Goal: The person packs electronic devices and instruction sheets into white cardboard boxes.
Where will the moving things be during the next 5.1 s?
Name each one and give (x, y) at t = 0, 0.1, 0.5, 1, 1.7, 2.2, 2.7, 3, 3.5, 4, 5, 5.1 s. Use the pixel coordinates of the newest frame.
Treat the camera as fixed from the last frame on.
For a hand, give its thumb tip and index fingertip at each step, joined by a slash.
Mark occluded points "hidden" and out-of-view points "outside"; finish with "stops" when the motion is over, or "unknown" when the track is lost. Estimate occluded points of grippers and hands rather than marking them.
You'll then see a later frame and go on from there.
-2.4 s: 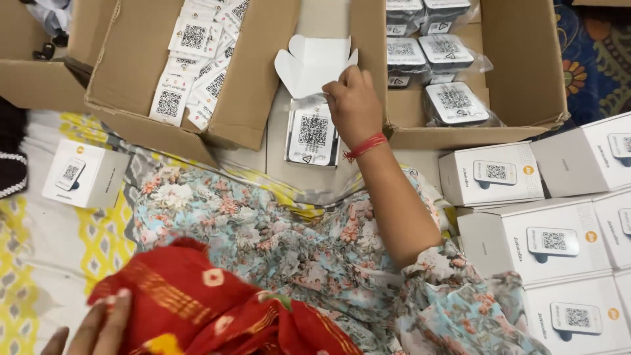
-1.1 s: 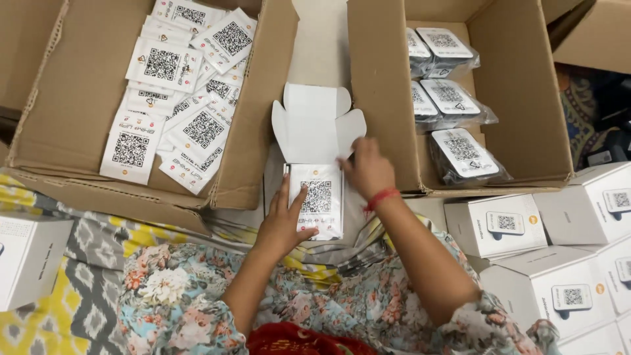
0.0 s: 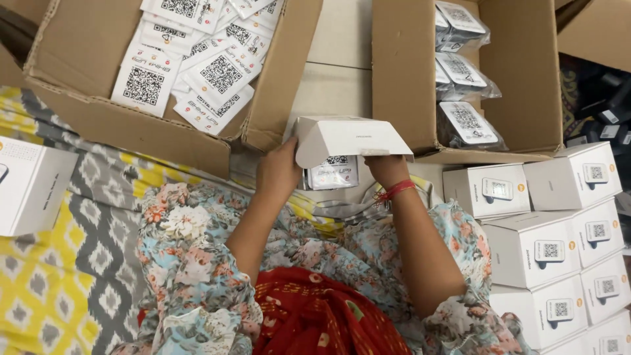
white cardboard product box: (335, 153) (339, 153) (337, 154) (332, 160) (337, 159) (328, 160) (323, 159) (320, 163) (323, 163) (331, 164) stops
left hand: (297, 162)/(293, 134) (310, 162)/(307, 144) (313, 170)/(306, 152) (275, 167)/(275, 154) (314, 160)/(316, 145) (306, 170)/(297, 142) (305, 170)/(303, 168) (301, 166)/(298, 154) (303, 170)/(298, 161) (317, 179)/(307, 161) (282, 169)/(283, 153) (294, 179)/(291, 154)
right hand: (366, 161)/(366, 148) (366, 161)/(364, 148) (351, 157)/(349, 141) (393, 159)/(395, 156) (356, 150)/(353, 138) (351, 202)/(350, 140) (353, 187)/(355, 139) (356, 179)/(364, 134) (364, 164)/(365, 134) (368, 173)/(365, 143) (353, 159)/(351, 137) (370, 153)/(372, 133)

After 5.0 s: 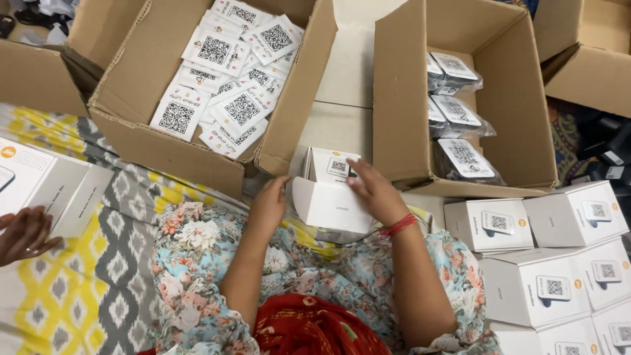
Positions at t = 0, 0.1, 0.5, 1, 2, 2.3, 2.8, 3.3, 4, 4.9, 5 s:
left hand: (285, 190)/(288, 176) (296, 201)/(295, 178) (307, 199)/(306, 197) (305, 186)/(302, 185) (294, 187)/(285, 182) (308, 191)/(292, 186) (313, 194)/(309, 181) (305, 194)/(308, 180) (310, 190)/(306, 185) (282, 197)/(283, 189) (282, 182)/(285, 174)
right hand: (348, 182)/(349, 164) (364, 178)/(368, 161) (369, 184)/(373, 171) (376, 160)/(375, 160) (348, 180)/(380, 173) (346, 177)/(366, 168) (377, 167)/(389, 162) (364, 162)/(367, 176) (359, 191)/(355, 177) (387, 185)/(383, 176) (389, 155)/(387, 145)

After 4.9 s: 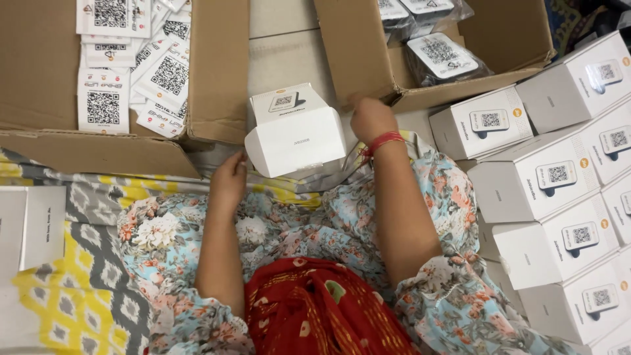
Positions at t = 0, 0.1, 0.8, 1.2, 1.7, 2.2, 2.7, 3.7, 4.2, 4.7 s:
white cardboard product box: (296, 133) (296, 133) (284, 137) (285, 119) (289, 137) (394, 107) (540, 120) (527, 123) hidden hidden
white cardboard product box: (11, 229) (11, 229) (11, 229) (11, 229) (11, 229) (11, 229) (11, 229) (11, 229) (11, 229) outside
left hand: (244, 164)/(244, 154) (235, 147)/(238, 138) (245, 149)/(247, 126) (255, 134)/(252, 135) (241, 142)/(242, 123) unknown
right hand: (352, 115)/(347, 106) (336, 82)/(333, 69) (314, 104)/(314, 110) (312, 107)/(315, 91) (301, 135)/(319, 112) (401, 163)/(426, 110) (501, 167)/(514, 151) (500, 151)/(543, 125) (500, 141)/(501, 117) (385, 81)/(388, 62)

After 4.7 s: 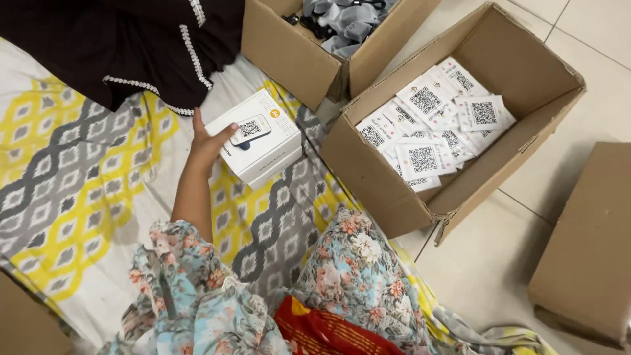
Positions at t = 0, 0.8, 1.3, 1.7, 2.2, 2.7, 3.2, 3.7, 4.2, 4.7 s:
white cardboard product box: (253, 135) (468, 228) (468, 249) (453, 260) (485, 281) (478, 272) (475, 264) stops
left hand: (236, 126)/(198, 111) (432, 260)/(413, 209) (455, 274)/(441, 248) (435, 263)/(427, 260) (427, 258)/(431, 250) (449, 282)/(459, 255) (438, 282)/(450, 249) (469, 302)/(469, 269) (464, 300)/(464, 269) (461, 292)/(464, 268)
right hand: (591, 319)/(604, 308) (459, 286)/(466, 257) (483, 292)/(478, 287) (458, 299)/(475, 314) (576, 331)/(573, 322) (482, 273)/(538, 250) (465, 279)/(500, 243) (488, 271)/(506, 252) (517, 262)/(520, 258) (481, 292)/(479, 288)

